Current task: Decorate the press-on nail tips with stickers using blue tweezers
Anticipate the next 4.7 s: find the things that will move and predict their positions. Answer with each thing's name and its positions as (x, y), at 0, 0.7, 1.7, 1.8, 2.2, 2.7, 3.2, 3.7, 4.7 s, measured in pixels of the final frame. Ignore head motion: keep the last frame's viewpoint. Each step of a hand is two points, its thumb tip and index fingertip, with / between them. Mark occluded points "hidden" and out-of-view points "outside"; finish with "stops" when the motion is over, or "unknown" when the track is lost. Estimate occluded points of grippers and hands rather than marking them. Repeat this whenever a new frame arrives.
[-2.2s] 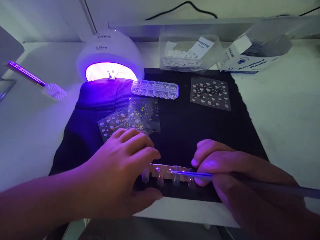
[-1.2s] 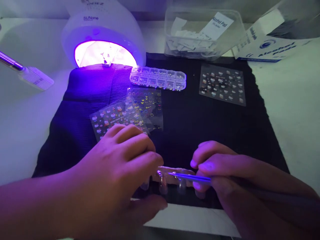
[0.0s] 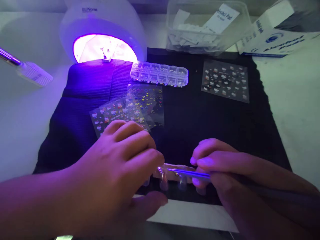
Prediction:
blue tweezers: (242, 185) (244, 225) (235, 222) (235, 222) (236, 221) (237, 221) (241, 223) (248, 225) hidden
left hand: (161, 179)/(161, 167) (160, 186)/(164, 168) (160, 177)/(161, 168) (160, 178)/(162, 167) (159, 191)/(162, 168) (163, 195)/(162, 178) (163, 200)/(156, 193) (162, 186)/(160, 200) (155, 195)/(171, 195)
right hand: (198, 171)/(196, 174) (209, 201)/(202, 206) (203, 211)/(200, 207) unknown

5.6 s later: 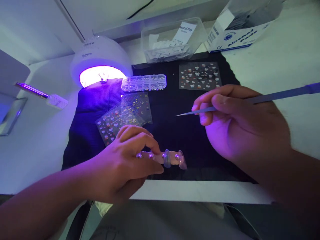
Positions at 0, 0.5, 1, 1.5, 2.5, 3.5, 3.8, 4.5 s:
blue tweezers: (250, 101) (247, 99) (244, 96) (244, 95) (187, 82) hidden hidden hidden
clear sticker sheet with yellow hearts: (137, 109) (137, 109) (137, 109) (138, 107) (140, 106) (143, 102) (134, 108) (135, 104)
left hand: (143, 162)/(162, 169) (144, 161)/(159, 171) (107, 112)/(112, 104) (136, 115)/(126, 90) (137, 110)/(133, 88) (132, 123)/(128, 100) (136, 136)/(129, 100) (134, 138)/(127, 107)
right hand: (204, 99)/(207, 101) (201, 91)/(206, 101) (207, 90)/(210, 100) (202, 92)/(199, 98) (154, 80)/(152, 76) unknown

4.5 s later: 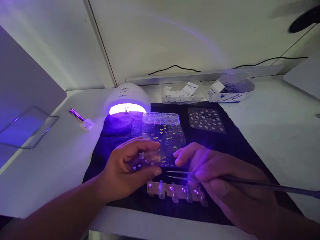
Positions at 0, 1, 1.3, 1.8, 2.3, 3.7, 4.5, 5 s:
blue tweezers: (240, 181) (225, 180) (218, 178) (212, 172) (215, 179) (215, 180) (215, 176) (217, 170)
left hand: (161, 171)/(162, 146) (152, 166)/(159, 149) (154, 167)/(160, 150) (162, 170)/(168, 159) (159, 164)/(168, 154) (161, 167)/(167, 164) (159, 164)/(161, 159) (158, 161)/(161, 157)
right hand: (207, 184)/(196, 186) (203, 177)/(194, 179) (201, 173)/(191, 178) (200, 174)/(193, 175) (192, 180)/(191, 181) (188, 179)/(178, 175) (185, 169)/(182, 170) (189, 161)/(183, 161)

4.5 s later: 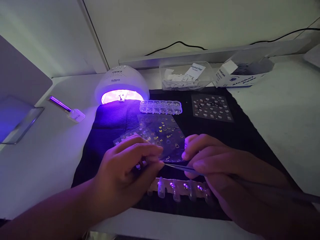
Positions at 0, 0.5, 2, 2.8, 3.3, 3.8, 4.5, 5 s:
blue tweezers: (238, 181) (239, 172) hidden hidden outside (267, 188) (259, 186) (258, 185)
holder strip with press-on nail tips: (177, 188) (177, 188) (177, 188) (174, 191) (188, 183) (192, 175) stops
clear sticker sheet with yellow hearts: (163, 138) (161, 136) (146, 135) (147, 131) stops
left hand: (159, 160)/(162, 155) (158, 157)/(163, 153) (140, 152)/(144, 133) (152, 179)/(164, 160) (181, 188)/(182, 160) (187, 177)/(188, 173) (187, 176)/(186, 175) (184, 175)/(186, 172)
right hand: (193, 168)/(190, 172) (197, 158)/(191, 159) unknown

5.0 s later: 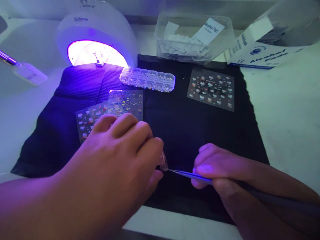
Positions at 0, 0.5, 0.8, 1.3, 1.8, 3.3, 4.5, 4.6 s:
blue tweezers: (245, 189) (245, 189) (245, 189) (249, 192) hidden (221, 225) hidden hidden
holder strip with press-on nail tips: (163, 161) (166, 165) (137, 155) (151, 160) (157, 162) (161, 159) (137, 155) (137, 155)
left hand: (156, 160)/(159, 156) (154, 165)/(157, 157) (150, 168)/(157, 160) (153, 170)/(157, 172) (150, 167)/(160, 175) (152, 158)/(168, 168) (122, 114)/(115, 89) (129, 119)/(118, 88)
right hand: (203, 170)/(196, 177) (203, 173)/(195, 179) (203, 174)/(194, 176) (199, 169)/(192, 169) unknown

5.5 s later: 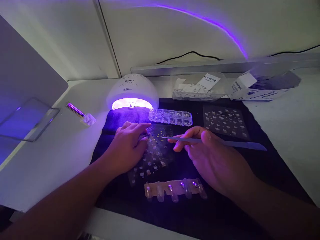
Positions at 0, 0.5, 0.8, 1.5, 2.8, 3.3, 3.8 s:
blue tweezers: (215, 142) (219, 143) (224, 142) outside hidden outside hidden
clear sticker sheet with yellow hearts: (159, 141) (162, 144) (164, 142) (189, 171) (190, 160) (184, 162) (184, 167)
left hand: (144, 137)/(152, 126) (155, 158)/(158, 131) (150, 139)/(153, 140) (150, 153)/(173, 148) (174, 186)/(181, 172) (175, 186)/(179, 178) (182, 192)/(182, 187)
right hand: (200, 130)/(186, 139) (204, 129)/(193, 141) (215, 125)/(196, 139) outside/(267, 163) unknown

